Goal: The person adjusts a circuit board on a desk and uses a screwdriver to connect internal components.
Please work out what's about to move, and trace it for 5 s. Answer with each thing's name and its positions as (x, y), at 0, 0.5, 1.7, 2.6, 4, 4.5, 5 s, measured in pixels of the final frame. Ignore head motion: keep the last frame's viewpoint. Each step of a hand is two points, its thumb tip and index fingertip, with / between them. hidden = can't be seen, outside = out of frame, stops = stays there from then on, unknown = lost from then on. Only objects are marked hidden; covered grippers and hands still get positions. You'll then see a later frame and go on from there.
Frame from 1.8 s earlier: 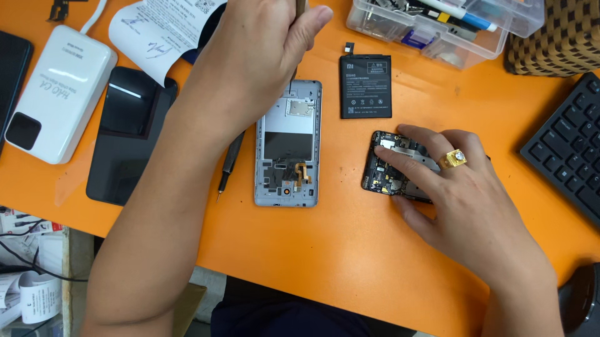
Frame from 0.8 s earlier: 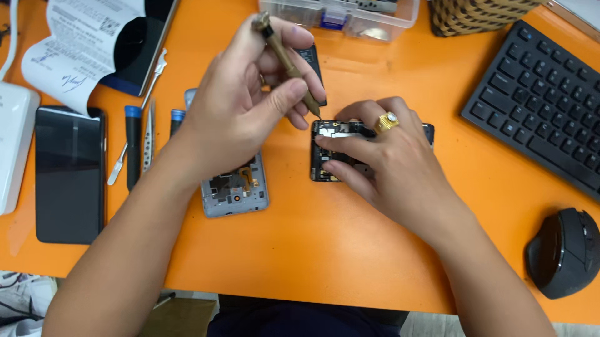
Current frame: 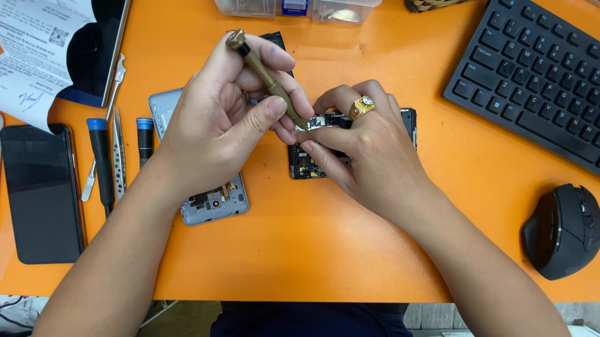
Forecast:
bronze precision screwdriver: (269, 81) (271, 84) (280, 79) (290, 89) (286, 83) (287, 89) (198, 35)
left hand: (285, 102)/(284, 76) (285, 107)/(287, 81) (294, 105)/(277, 50) (289, 94)/(298, 65) (300, 101)/(293, 62) (294, 100)/(294, 64) (222, 49)/outside
right hand: (303, 147)/(299, 144) (300, 153)/(299, 145) (312, 183)/(299, 143) stops

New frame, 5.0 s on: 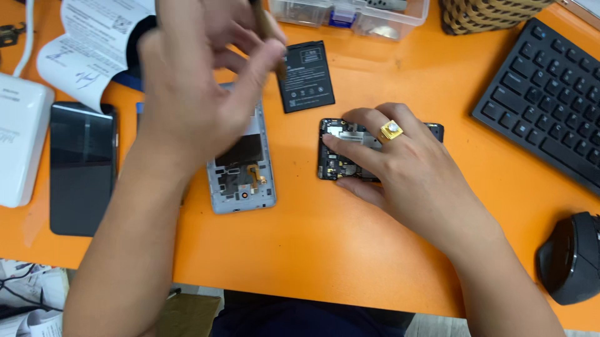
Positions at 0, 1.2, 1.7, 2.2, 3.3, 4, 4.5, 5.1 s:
bronze precision screwdriver: (268, 36) (218, 28) (325, 87) (328, 91) (326, 87) (341, 105) (335, 100) (339, 118)
left hand: (284, 51)/(252, 0) (223, 44)/(212, 41) (332, 100)/(310, 40) (337, 104)/(314, 48) (330, 108)/(327, 57) (338, 110)/(357, 87) (336, 109)/(350, 82) (347, 123)/(355, 101)
right hand: (339, 183)/(330, 146) (336, 181)/(330, 152) (332, 152)/(345, 137) (335, 149)/(354, 155) (328, 174)/(335, 127) (327, 171)/(336, 128) (332, 178)/(332, 150) (330, 175)/(331, 161)

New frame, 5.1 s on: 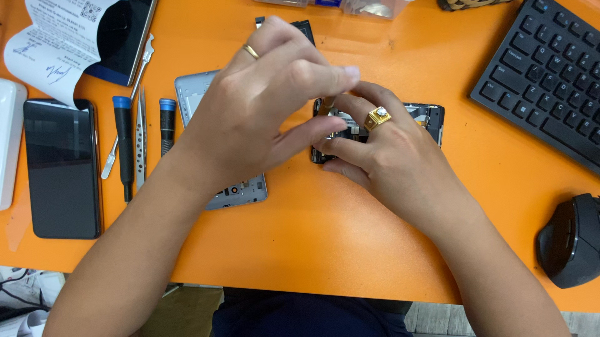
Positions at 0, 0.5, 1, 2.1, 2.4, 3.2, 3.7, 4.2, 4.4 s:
bronze precision screwdriver: (329, 100) (331, 103) (332, 106) (201, 0) (206, 4) (315, 76) (317, 77) (322, 88) (325, 92)
left hand: (338, 106)/(345, 81) (340, 112)/(351, 83) (328, 113)/(351, 91) (224, 26)/(194, 14) (227, 33)/(202, 2) (321, 98)/(305, 26) (321, 102)/(312, 33) (326, 117)/(328, 57) (328, 115)/(335, 63)
right hand: (324, 163)/(324, 147) (312, 160)/(323, 147) (313, 161)/(322, 147) (310, 152)/(320, 135) (311, 152)/(319, 134) (320, 141)/(336, 130) (325, 133)/(336, 133) (322, 160)/(328, 107) (324, 161)/(329, 108)

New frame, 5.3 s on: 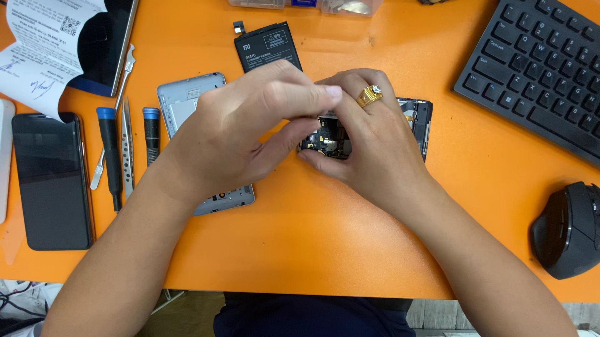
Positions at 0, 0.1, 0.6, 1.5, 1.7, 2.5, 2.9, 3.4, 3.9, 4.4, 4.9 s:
bronze precision screwdriver: (319, 109) (319, 109) (322, 113) (308, 107) (309, 103) (315, 117) (203, 18) outside (199, 27) (265, 67) (266, 69)
left hand: (315, 120)/(330, 103) (312, 118)/(332, 99) (321, 116)/(337, 106) (322, 112)/(322, 89) (322, 117)/(329, 84) (322, 122)/(340, 97) (229, 40)/outside (206, 20)/outside (217, 19)/outside (285, 68)/(239, 13) (287, 69)/(238, 11)
right hand: (305, 147)/(314, 105) (305, 151)/(316, 106) (305, 148)/(313, 110) (305, 149)/(314, 113) (304, 148)/(315, 116) (307, 149)/(319, 119) (303, 155)/(307, 128) (301, 156)/(308, 139) (302, 151)/(310, 127) (298, 146)/(310, 136) (302, 137)/(312, 140)

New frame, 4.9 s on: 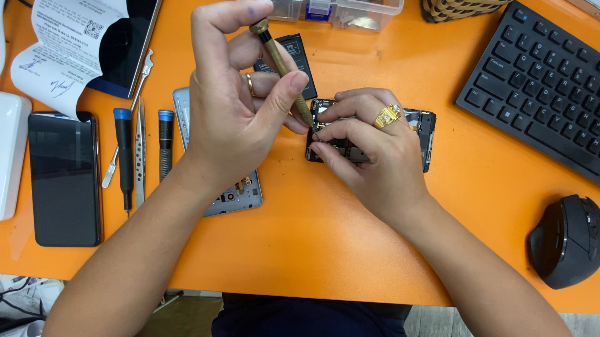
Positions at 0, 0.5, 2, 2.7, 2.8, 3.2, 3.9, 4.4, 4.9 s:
bronze precision screwdriver: (285, 76) (285, 79) (287, 89) (292, 92) (292, 93) (315, 117) (320, 127) (332, 137) (336, 136)
left hand: (304, 76)/(262, 22) (305, 85)/(261, 27) (307, 101)/(258, 44) (310, 106)/(264, 49) (309, 105)/(263, 48) (324, 134)/(320, 104) (328, 138)/(326, 112) (332, 148)/(342, 134) (337, 137)/(346, 134)
right hand: (312, 142)/(322, 144) (313, 142)/(322, 144) (314, 142)/(324, 145) (315, 143)/(325, 146) (315, 143)/(325, 147) (322, 142)/(337, 143) (323, 137)/(339, 139) (321, 133)/(344, 137) (323, 130)/(333, 130)

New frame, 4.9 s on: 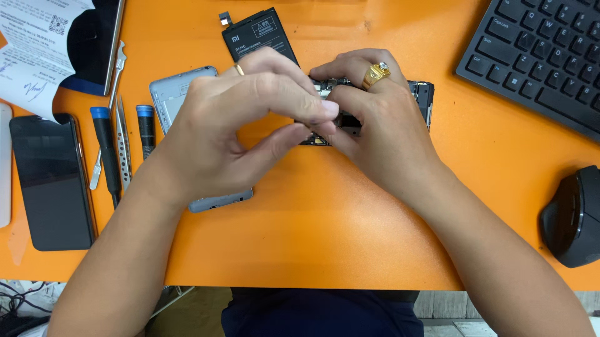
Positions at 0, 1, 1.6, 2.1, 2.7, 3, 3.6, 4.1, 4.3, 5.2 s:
bronze precision screwdriver: (316, 120) (309, 125) (305, 126) (226, 48) (248, 66) (250, 67) (262, 80) (216, 32) (243, 41) (307, 117)
black phone chassis with circuit board: (364, 112) (362, 114) (361, 113) (363, 115) (361, 115) (363, 115) (365, 116) (362, 119) (350, 127) (347, 125)
left hand: (318, 121)/(325, 117) (311, 122)/(319, 115) (323, 138)/(325, 118) (219, 28)/outside (270, 73)/(207, 9) (271, 73)/(207, 12) (290, 91)/(209, 29) (224, 29)/outside (248, 41)/outside (317, 130)/(317, 102)
right hand: (310, 114)/(321, 113) (310, 117)/(320, 113) (311, 122)/(318, 114) (308, 120)/(329, 123) (298, 132)/(319, 133) (298, 132)/(320, 133) (300, 132)/(321, 126) (328, 165)/(335, 84) (322, 173)/(323, 93) (339, 165)/(323, 96)

